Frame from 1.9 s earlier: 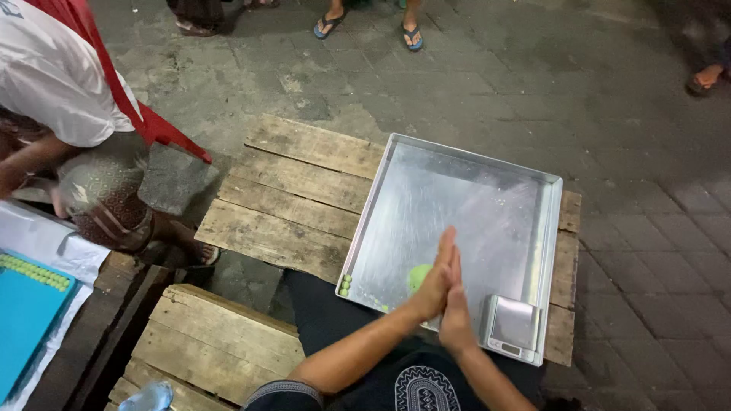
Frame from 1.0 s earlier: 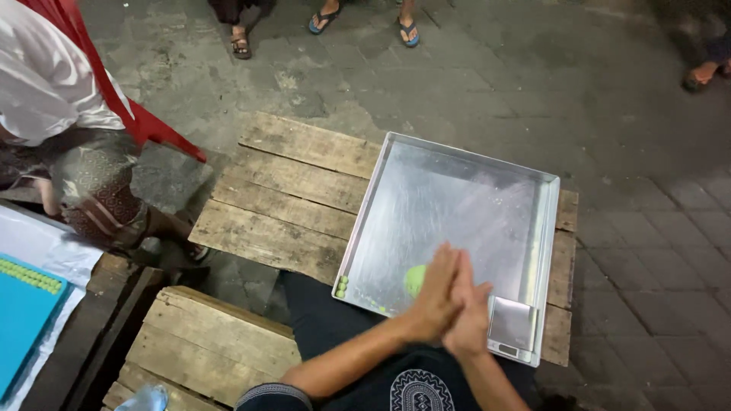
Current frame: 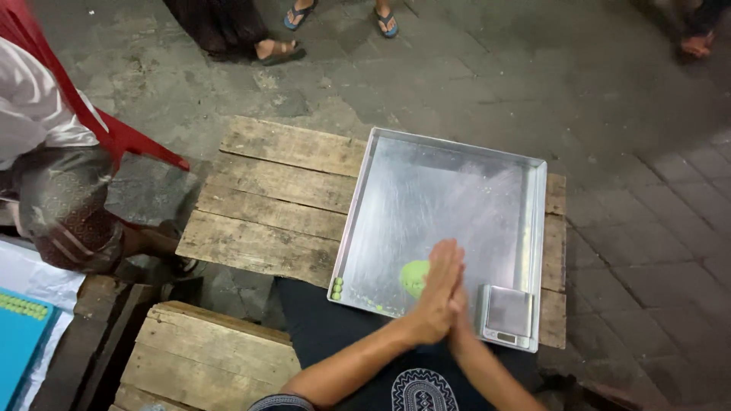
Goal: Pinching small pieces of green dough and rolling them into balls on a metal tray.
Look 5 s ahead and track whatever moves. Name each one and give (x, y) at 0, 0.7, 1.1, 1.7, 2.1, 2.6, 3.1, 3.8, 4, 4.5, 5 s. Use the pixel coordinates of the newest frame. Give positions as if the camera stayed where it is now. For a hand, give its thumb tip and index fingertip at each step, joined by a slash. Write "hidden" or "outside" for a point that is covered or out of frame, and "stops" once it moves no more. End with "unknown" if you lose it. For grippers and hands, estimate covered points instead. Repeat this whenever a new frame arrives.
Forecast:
left hand: (452, 306)/(458, 253) (461, 325)/(457, 268) (453, 318)/(453, 270) (468, 332)/(474, 266) (474, 334)/(476, 269) (467, 319)/(476, 261) (456, 307)/(460, 256) (446, 306)/(446, 262) (461, 289)/(461, 255) (462, 284)/(461, 256) (453, 293)/(452, 246)
right hand: (473, 273)/(447, 245) (487, 273)/(462, 245) (472, 278)/(445, 255) (489, 267)/(463, 244) (474, 308)/(444, 275) (483, 273)/(458, 249) (480, 266)/(461, 245) (480, 260)/(460, 241) (474, 265)/(456, 244) (462, 277)/(444, 254) (453, 292)/(431, 271)

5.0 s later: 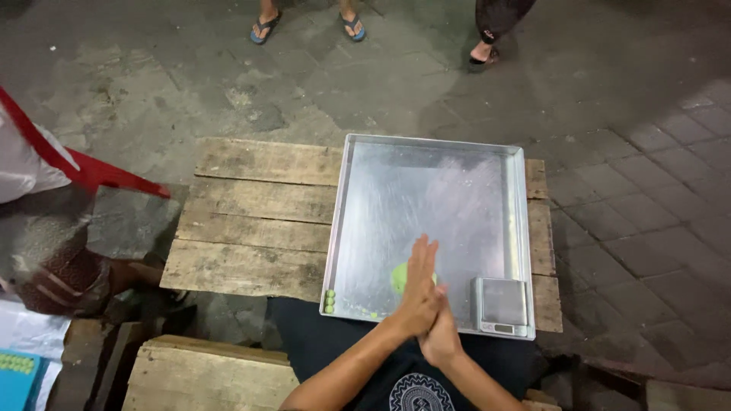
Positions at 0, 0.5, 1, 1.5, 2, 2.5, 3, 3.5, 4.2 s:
small green dough ball: hidden hidden hidden hidden hidden hidden (417, 290) (381, 286) (333, 281)
left hand: (441, 291)/(435, 242) (439, 293)/(428, 252) (457, 326)/(458, 261) (461, 303)/(458, 251) (404, 274)/(417, 284) (399, 276)/(413, 282) (410, 294)/(406, 288) (402, 323)/(399, 310) (401, 294)/(401, 276)
right hand: (443, 288)/(420, 268) (463, 265)/(445, 241) (473, 255)/(452, 231) (459, 273)/(445, 250) (410, 284)/(422, 253) (406, 306)/(402, 297) (414, 295)/(411, 285) (339, 279)/(337, 272) (412, 287)/(416, 273)

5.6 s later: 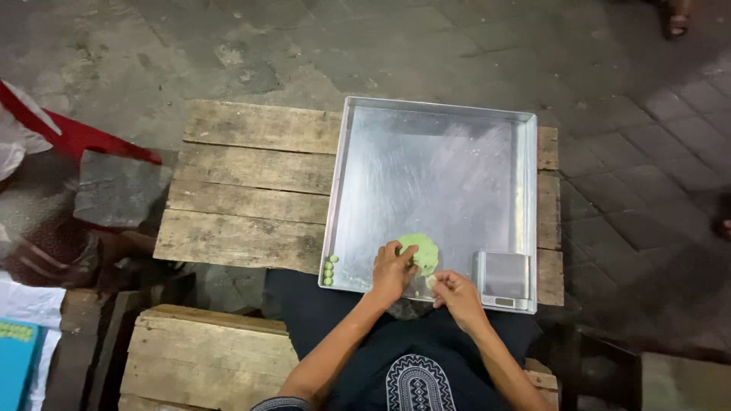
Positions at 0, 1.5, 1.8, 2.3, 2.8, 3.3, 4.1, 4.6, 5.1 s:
small green dough piece: (431, 281) (431, 280) (429, 283) (499, 270) (500, 277) (488, 268) (430, 273) (422, 278) (423, 281)
left hand: (415, 269)/(415, 250) (429, 274)/(431, 273) (425, 277)/(427, 274) (425, 253)/(420, 250) (419, 254)/(413, 253) (427, 266)/(426, 260) (426, 274)/(429, 266) (420, 277)/(420, 258) (427, 284)/(429, 282)
right hand: (433, 282)/(432, 279) (430, 283)/(431, 276) (427, 286)/(428, 282) (503, 276)/(502, 270) (504, 277)/(506, 273) (491, 268)/(490, 265) (425, 280)/(431, 264) (424, 285)/(422, 269) (425, 288)/(425, 281)

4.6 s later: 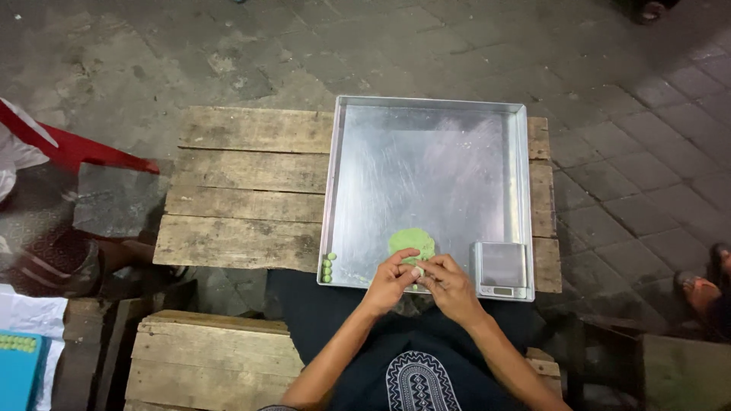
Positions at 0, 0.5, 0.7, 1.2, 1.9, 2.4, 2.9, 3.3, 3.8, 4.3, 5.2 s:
left hand: (417, 271)/(416, 253) (423, 277)/(425, 276) (421, 276)/(427, 278) (422, 271)/(423, 261) (406, 262)/(420, 263) (414, 269)/(414, 265) (415, 269)/(415, 259) (410, 266)/(411, 262) (416, 268)/(417, 264) stops

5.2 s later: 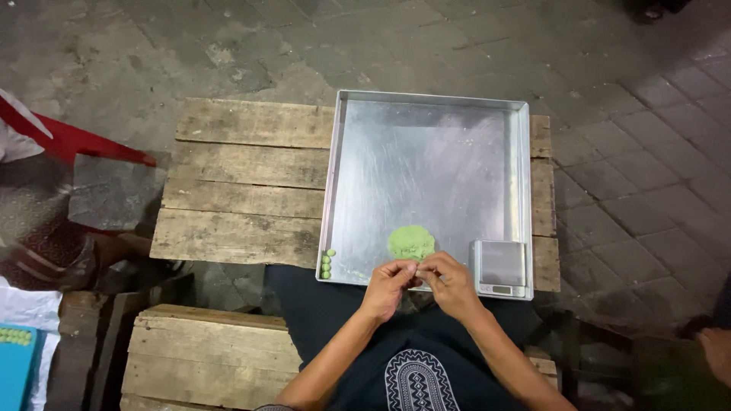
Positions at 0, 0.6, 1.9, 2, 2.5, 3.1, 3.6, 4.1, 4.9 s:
left hand: (415, 265)/(417, 265) (409, 265)/(411, 265) (416, 263)/(426, 260) (412, 263)/(420, 262) (417, 262)/(430, 268) (411, 261)/(416, 258) (424, 264)/(420, 231) (460, 293)/(459, 225) (451, 289)/(446, 232)
right hand: (417, 270)/(418, 267) (414, 271)/(411, 267) (420, 263)/(415, 259) (418, 270)/(414, 259) (417, 265)/(418, 262) (425, 260)/(431, 237) (422, 244)/(436, 210) (463, 240)/(444, 216) (468, 234)/(443, 211)

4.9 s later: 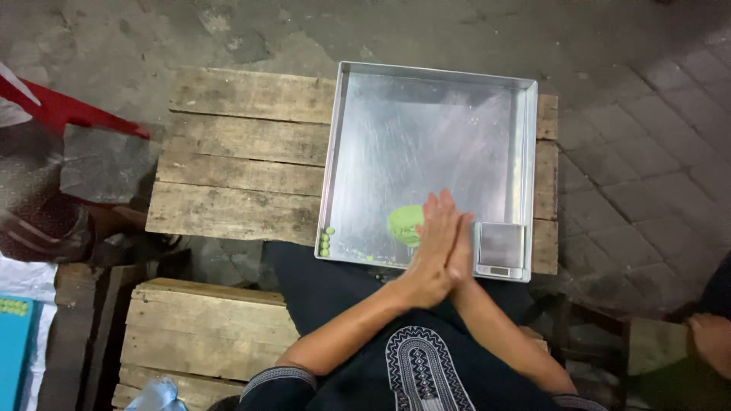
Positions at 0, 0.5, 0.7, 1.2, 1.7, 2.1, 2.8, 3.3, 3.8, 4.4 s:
left hand: (453, 269)/(450, 212) (440, 248)/(436, 200) (467, 301)/(470, 219) (450, 266)/(448, 211) (437, 246)/(431, 211) (441, 241)/(436, 201) (438, 233)/(430, 191) (449, 261)/(443, 215) (476, 289)/(472, 228) (451, 256)/(445, 209)
right hand: (472, 214)/(447, 190) (451, 238)/(421, 218) (480, 212)/(449, 191) (461, 232)/(428, 219) (449, 260)/(435, 228) (471, 248)/(454, 207) (457, 242)/(428, 217) (466, 226)/(433, 207) (465, 234)/(418, 224) (458, 215)/(418, 210)

